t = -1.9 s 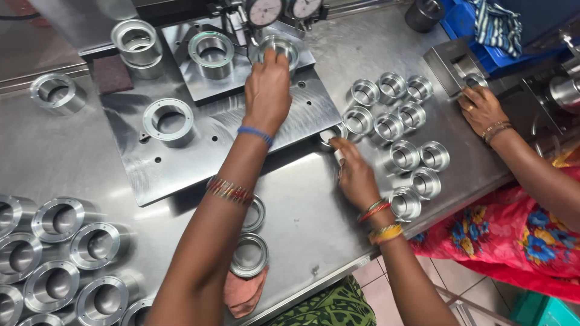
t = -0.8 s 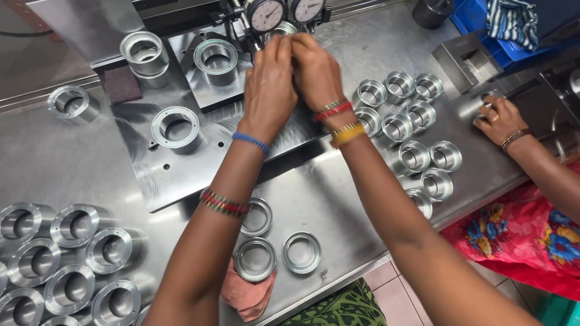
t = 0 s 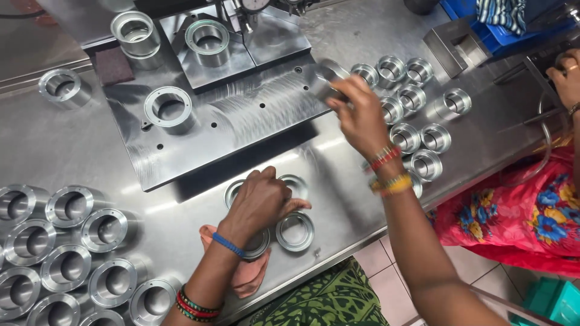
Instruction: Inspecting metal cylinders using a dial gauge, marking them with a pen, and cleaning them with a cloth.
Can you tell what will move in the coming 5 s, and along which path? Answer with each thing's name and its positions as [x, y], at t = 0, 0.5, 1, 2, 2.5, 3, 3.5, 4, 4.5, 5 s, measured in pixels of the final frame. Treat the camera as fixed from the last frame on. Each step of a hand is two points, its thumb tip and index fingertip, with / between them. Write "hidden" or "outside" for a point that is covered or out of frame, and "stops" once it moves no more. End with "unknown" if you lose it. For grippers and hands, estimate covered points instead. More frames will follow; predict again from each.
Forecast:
small steel cylinder: [290, 192] [270, 196] stops
small steel cylinder: [328, 80] [267, 15] [312, 100] [252, 161] stops
small steel cylinder: [362, 76] [362, 76] [357, 94] [270, 18] [328, 130] [292, 182] [287, 168] stops
small steel cylinder: [390, 110] [390, 110] [390, 110] [390, 110] [374, 119] [297, 65] [265, 25] [338, 173] [308, 181] [308, 181]
small steel cylinder: [412, 187] [412, 187] [412, 187] [412, 187] [412, 187] [412, 187] [412, 187] [399, 185] [304, 71] [277, 21]
left hand: [307, 209]/[282, 205] [273, 72]/[273, 54] [303, 123]/[308, 111] [277, 62]/[273, 32] [315, 152]/[321, 140] [313, 165]/[287, 175] [265, 71]/[266, 24] [333, 196]/[331, 180] [327, 201]/[300, 202] [280, 70]/[272, 34]
right hand: [335, 102]/[329, 87] [270, 36]/[259, 22] [345, 104]/[350, 92] [281, 45]/[270, 32] [360, 130]/[366, 125] [309, 82]/[301, 74] [282, 50]/[280, 35] [376, 202]/[390, 191] [315, 92]/[313, 82] [280, 47]/[273, 34]

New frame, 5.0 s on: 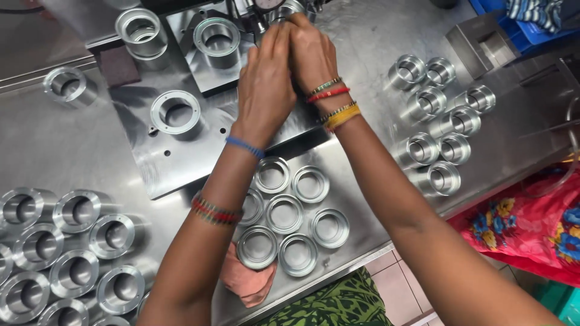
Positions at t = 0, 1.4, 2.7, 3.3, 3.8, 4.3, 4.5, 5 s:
small steel cylinder: [292, 14] [314, 233] stops
small steel cylinder: [420, 149] [283, 11] [348, 216] stops
small steel cylinder: [443, 178] [443, 178] [285, 42] outside [335, 145] [309, 151] stops
small steel cylinder: [410, 70] [410, 70] [410, 70] [410, 70] [373, 99] [275, 36] [274, 12] [304, 48]
small steel cylinder: [431, 101] [431, 101] [431, 101] [431, 101] [431, 101] [431, 101] [431, 101] [417, 90]
left hand: [292, 69]/[286, 29] [281, 91]/[277, 75] [343, 188]/[316, 191] [279, 40]/[274, 12] [334, 165]/[333, 159] [301, 132]/[288, 137] [263, 74]/[259, 59] [304, 73]/[304, 63]
right hand: [293, 41]/[286, 26] [287, 31]/[278, 20] [297, 64]/[290, 53] [358, 42]/[364, 23] [370, 109]/[375, 105] [288, 56]/[279, 45] [285, 36]/[270, 24] [393, 106]/[406, 97]

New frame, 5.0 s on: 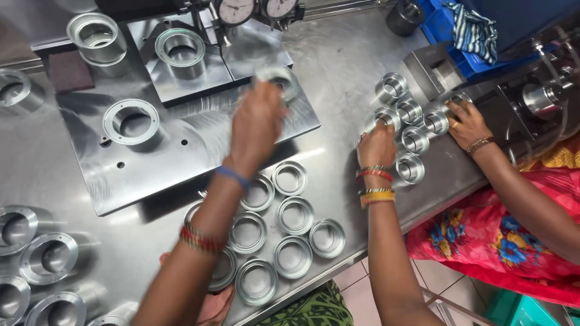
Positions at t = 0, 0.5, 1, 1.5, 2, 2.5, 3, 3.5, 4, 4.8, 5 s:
small steel cylinder: [276, 84] [323, 196] [318, 213] stops
small steel cylinder: [385, 120] [309, 83] [243, 46] [287, 114] [322, 157] [272, 183] stops
small steel cylinder: [409, 168] [409, 168] [409, 168] [408, 184] [384, 194] [275, 78] [238, 45] [266, 70] [356, 183] [299, 197] [291, 203]
left hand: [277, 107]/[277, 98] [337, 217]/[314, 206] [241, 101]/[239, 78] [299, 138]/[293, 120] [336, 172]/[326, 169] [334, 214]/[314, 179] [323, 212]/[314, 182] [317, 203]/[311, 174] [326, 223]/[317, 179] [155, 314]/[158, 293] outside
right hand: [364, 134]/[376, 125] [318, 98]/[317, 84] [252, 65]/[239, 54] [387, 186]/[403, 170] [379, 196]/[388, 191] [293, 90]/[291, 78] [249, 52]/[246, 45] [278, 81]/[276, 76] [347, 194]/[348, 185] [284, 211]/[278, 196] [234, 262]/[226, 250]

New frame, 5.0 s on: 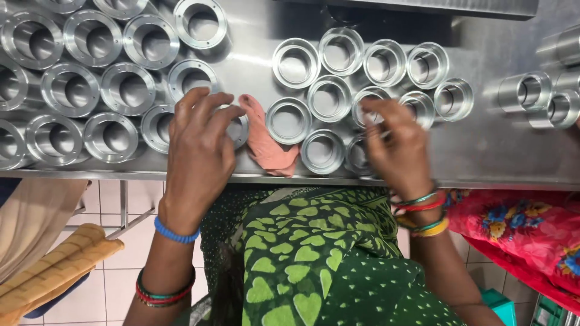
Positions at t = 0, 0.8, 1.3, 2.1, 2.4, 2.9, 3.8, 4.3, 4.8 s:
green marker cap: hidden hidden outside hidden hidden outside [107, 193] [120, 192] [113, 201]
left hand: [225, 134]/[241, 111] [201, 116]/[166, 67] [185, 102]/[158, 75] outside outside [16, 138]/outside [154, 177]/[146, 168] [165, 179]/[152, 169] [159, 181]/[143, 175]
right hand: [362, 118]/[362, 103] [159, 59]/outside [136, 44]/outside [49, 48]/[83, 52] outside outside/[24, 108] outside outside outside

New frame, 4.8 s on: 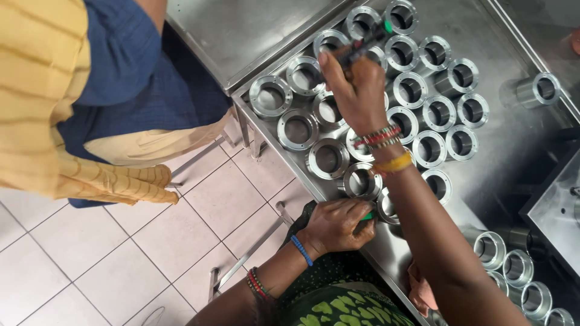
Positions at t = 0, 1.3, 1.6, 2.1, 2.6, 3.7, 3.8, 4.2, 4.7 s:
black marker with green end: [362, 45] [387, 39] [368, 36] [326, 88] [376, 93] [375, 126] [365, 131] [400, 120] [391, 115]
right hand: [321, 56]/[324, 74] [356, 45]/[359, 60] [341, 40]/[353, 46] [299, 96]/[308, 101] [357, 86]/[345, 90] [354, 122]/[347, 132] [337, 130]/[341, 141] [357, 124]/[356, 124] [363, 113]/[369, 117]

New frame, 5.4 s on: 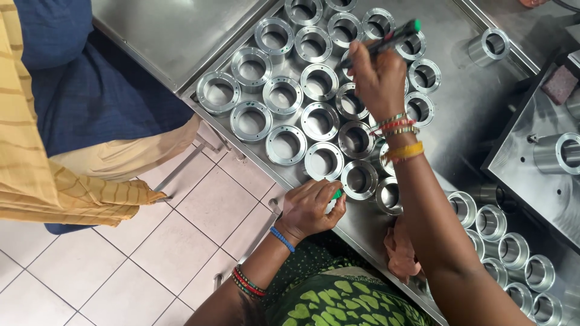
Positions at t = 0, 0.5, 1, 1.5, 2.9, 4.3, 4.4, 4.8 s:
black marker with green end: [382, 43] [355, 22] outside outside outside [379, 62] [379, 64] [388, 104]
right hand: [351, 46]/[353, 64] [332, 27]/[343, 39] outside/[339, 2] outside [387, 1]/[394, 22] [356, 69]/[362, 77] [357, 70]/[364, 79] [364, 104]/[366, 111]

